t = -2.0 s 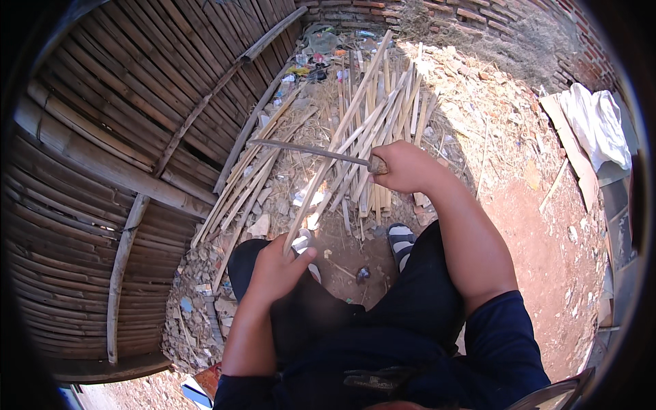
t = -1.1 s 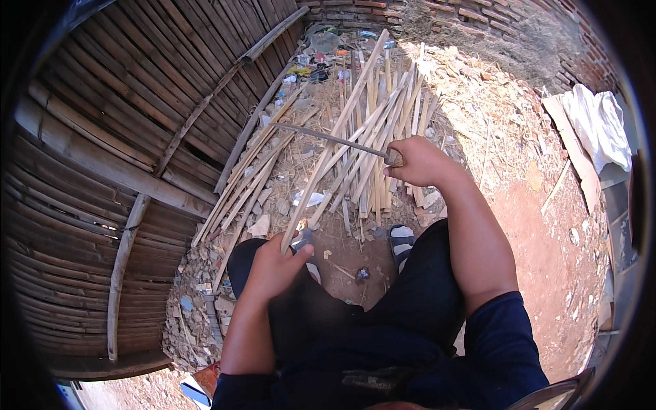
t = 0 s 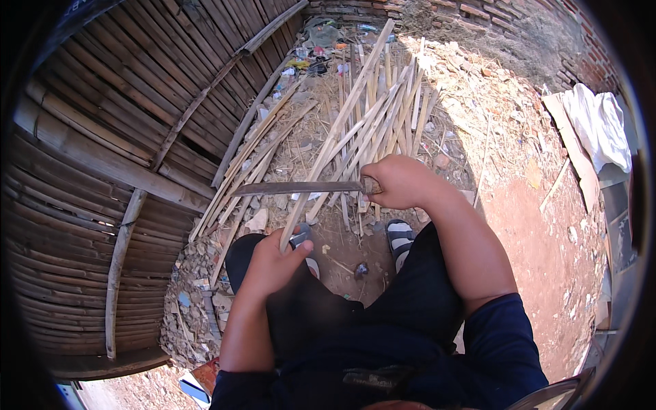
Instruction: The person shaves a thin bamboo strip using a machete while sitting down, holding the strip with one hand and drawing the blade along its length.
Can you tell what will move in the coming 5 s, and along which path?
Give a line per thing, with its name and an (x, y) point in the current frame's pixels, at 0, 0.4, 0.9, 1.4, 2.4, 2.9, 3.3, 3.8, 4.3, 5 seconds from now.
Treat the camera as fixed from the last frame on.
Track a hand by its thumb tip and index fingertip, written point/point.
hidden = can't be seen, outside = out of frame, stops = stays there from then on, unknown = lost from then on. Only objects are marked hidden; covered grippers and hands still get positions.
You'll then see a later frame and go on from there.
machete with wooden handle: (318, 187) (330, 153) (331, 154) (322, 175) (330, 152) (338, 152) (336, 153) (333, 157) (335, 165) (329, 162)
right hand: (372, 199)/(374, 181) (376, 181)/(379, 163) (373, 180)/(376, 164) (369, 193)/(370, 179) (376, 178)/(388, 162) (379, 178)/(386, 157) (380, 177)/(385, 160) (379, 175)/(384, 164) stops

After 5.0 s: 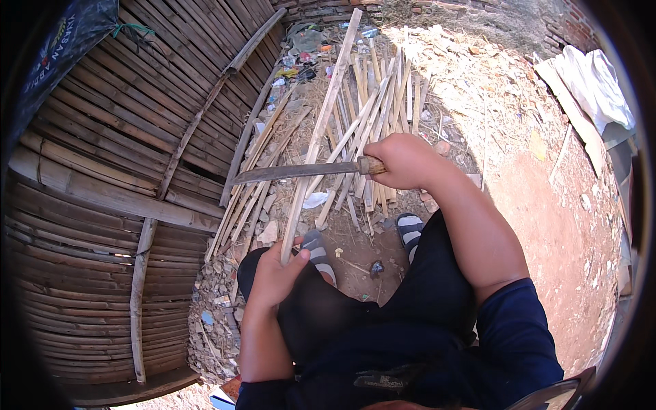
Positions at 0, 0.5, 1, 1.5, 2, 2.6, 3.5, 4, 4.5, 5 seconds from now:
machete with wooden handle: (322, 168) (329, 156) (330, 133) (335, 133) (344, 120) (337, 131) (325, 178) (324, 196) (328, 185) (333, 156)
right hand: (375, 176)/(378, 165) (377, 169)/(382, 156) (377, 160)/(378, 146) (382, 158)/(382, 143) (387, 150)/(392, 140) (383, 155)/(387, 143) (378, 178)/(377, 164) (375, 187)/(375, 173) (378, 183)/(382, 166) (384, 170)/(384, 152)

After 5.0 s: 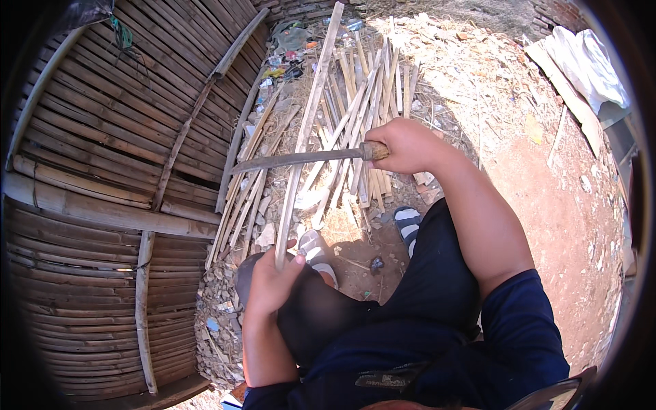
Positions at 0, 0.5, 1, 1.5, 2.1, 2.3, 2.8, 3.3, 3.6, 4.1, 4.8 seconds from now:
machete with wooden handle: (322, 156) (320, 147) (312, 189) (319, 183) (319, 175) (316, 187) (299, 211) (305, 188) (313, 154) (308, 174) (321, 145)
long thin bamboo strip: (303, 137) (299, 166) (294, 212) (316, 223) (292, 210) (275, 208) (281, 194) (292, 198) (294, 195) (297, 197) (298, 201)
left hand: (302, 256)/(295, 245) (288, 306)/(261, 285) (275, 342)/(240, 328) (280, 357)/(240, 343) (279, 339)/(251, 326) (280, 342)/(256, 326) (274, 343)/(256, 327) (273, 335)/(255, 319) stops
right hand: (375, 166)/(374, 148) (377, 163)/(376, 150) (368, 186)/(360, 172) (371, 183)/(368, 170) (370, 179)/(371, 164) (369, 188)/(366, 172) (352, 206)/(346, 189) (358, 191)/(355, 176) (363, 174)/(365, 159) (361, 187)/(357, 173) (367, 171)/(367, 156)

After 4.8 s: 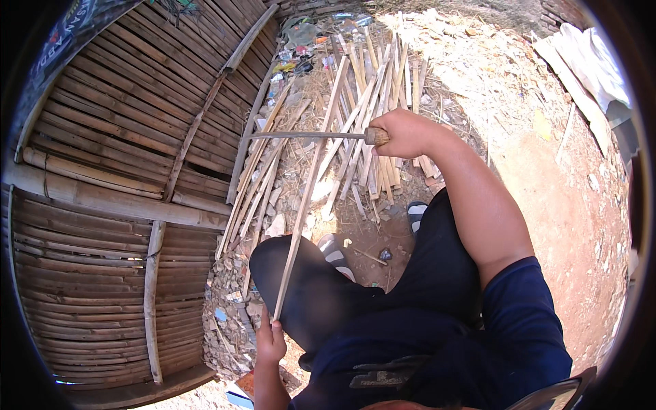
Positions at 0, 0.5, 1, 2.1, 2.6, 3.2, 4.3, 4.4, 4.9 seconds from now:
machete with wooden handle: (330, 135) (325, 144) (311, 225) (315, 232) (316, 189) (321, 195) (352, 79) (355, 74) (351, 86)
right hand: (375, 160)/(375, 146) (373, 169)/(369, 154) (364, 197)/(360, 188) (361, 208)/(357, 192) (364, 190)/(361, 172) (376, 177)/(371, 163) (391, 106)/(401, 91) (394, 100)/(405, 90) (393, 103)/(410, 110)

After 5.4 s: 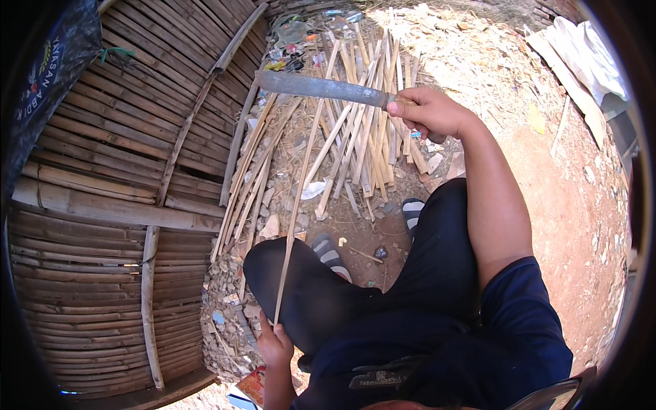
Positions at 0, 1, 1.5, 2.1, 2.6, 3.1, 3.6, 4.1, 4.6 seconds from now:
machete with wooden handle: (343, 91) (331, 118) (327, 124) (340, 90) (325, 131) (318, 148) (313, 153) (325, 123) (321, 149)
long thin bamboo strip: (301, 183) (299, 183) (297, 182) (297, 180) (295, 182) (298, 185) (294, 190) (295, 196) (302, 192)
right hand: (385, 108)/(398, 117) (377, 125)/(401, 133) (374, 126)/(393, 134) (380, 116)/(396, 119) (374, 146)/(379, 122) (369, 158)/(365, 142) (369, 171)/(361, 160) (375, 152)/(367, 145) (362, 164)/(371, 143)

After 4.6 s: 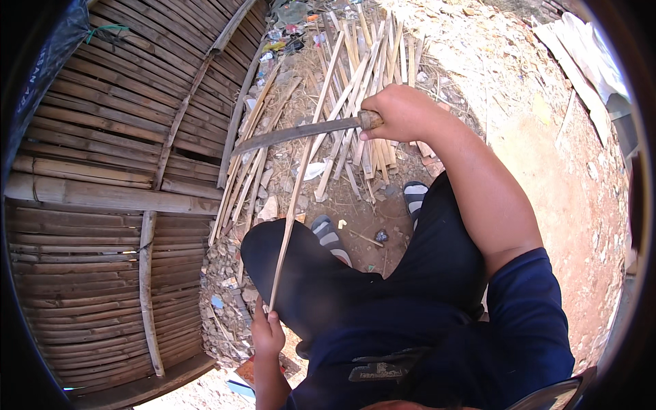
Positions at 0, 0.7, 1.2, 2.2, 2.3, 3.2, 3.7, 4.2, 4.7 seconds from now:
machete with wooden handle: (322, 127) (320, 135) (317, 107) (323, 117) (319, 121) (309, 203) (309, 203) (315, 139) (328, 92)
right hand: (365, 143)/(374, 122) (374, 146)/(371, 133) (363, 137)/(373, 119) (369, 148)/(375, 127) (369, 147)/(373, 126) (360, 177)/(359, 161) (363, 183)/(354, 166) (372, 153)/(371, 134) (376, 127)/(378, 111)

